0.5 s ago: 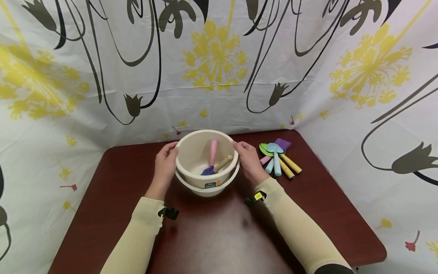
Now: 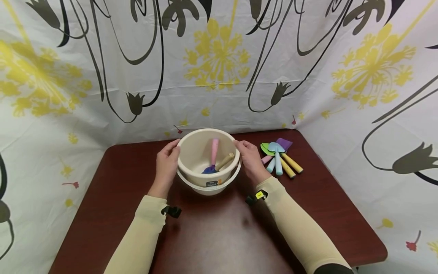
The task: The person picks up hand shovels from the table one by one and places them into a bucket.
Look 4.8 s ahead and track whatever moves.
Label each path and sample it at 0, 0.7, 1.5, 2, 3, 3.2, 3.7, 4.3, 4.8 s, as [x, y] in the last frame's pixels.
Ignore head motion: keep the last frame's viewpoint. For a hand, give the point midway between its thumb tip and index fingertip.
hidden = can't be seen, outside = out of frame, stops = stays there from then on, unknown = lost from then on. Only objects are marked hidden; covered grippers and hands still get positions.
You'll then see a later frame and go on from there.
light blue hand shovel: [277, 155] [277, 155] [277, 155] [276, 155] [278, 155] [278, 154] [280, 152] [277, 149] [271, 140]
right hand: [238, 144] [256, 148] [283, 165] [282, 169] [290, 163] [291, 162] [292, 158] [292, 154] [288, 147]

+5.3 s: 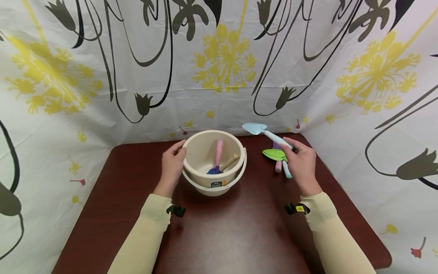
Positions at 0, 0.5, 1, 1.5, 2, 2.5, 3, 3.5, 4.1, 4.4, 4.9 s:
light blue hand shovel: [266, 133] [245, 134] [226, 144] [217, 149] [211, 155] [209, 158] [209, 161] stops
right hand: [286, 140] [267, 140] [248, 145] [237, 148] [228, 151] [223, 154] [221, 157] stops

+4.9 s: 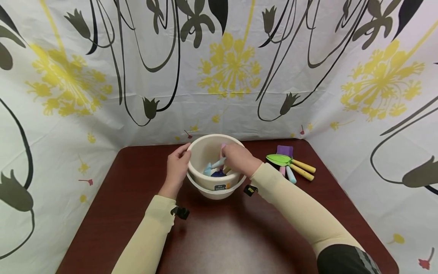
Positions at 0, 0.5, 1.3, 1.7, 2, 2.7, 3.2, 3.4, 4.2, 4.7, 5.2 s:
right hand: [227, 162] [227, 158] [229, 149] [248, 144] [266, 147] [299, 159] [310, 163] stops

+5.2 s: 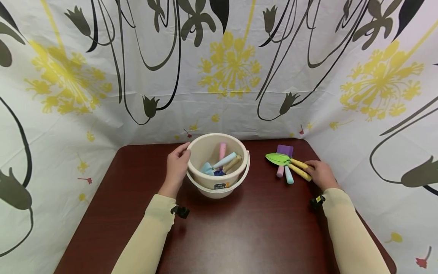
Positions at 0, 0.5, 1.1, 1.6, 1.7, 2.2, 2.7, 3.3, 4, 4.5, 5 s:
green shovel with yellow handle: [290, 160] [290, 158] [287, 148] [275, 140] [271, 139] [253, 143] [245, 144] [237, 145] [231, 145] [225, 147] [221, 147]
right hand: [309, 166] [308, 164] [305, 156] [295, 148] [292, 148] [276, 148] [267, 148] [260, 148] [252, 146] [246, 145] [240, 144]

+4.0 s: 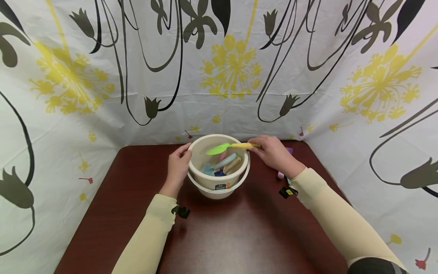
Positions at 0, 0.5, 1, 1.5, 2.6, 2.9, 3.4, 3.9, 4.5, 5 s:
green shovel with yellow handle: [232, 145] [227, 147] [222, 147] [219, 150] [216, 155] [216, 157] [215, 158] [215, 160] [216, 162] [217, 163]
right hand: [253, 147] [246, 146] [240, 145] [234, 144] [226, 148] [224, 151] [224, 156] [225, 159] [226, 160] [227, 152]

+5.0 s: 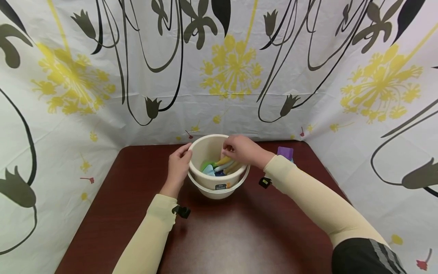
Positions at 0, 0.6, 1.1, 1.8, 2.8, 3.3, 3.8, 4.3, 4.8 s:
green shovel with yellow handle: [292, 167] [292, 167] [292, 167] [289, 166] [289, 166] [289, 165] [289, 162] [287, 158] [282, 151]
right hand: [228, 152] [267, 142] [299, 156] [307, 172] [306, 175] [306, 173] [306, 170] [305, 166] [299, 160]

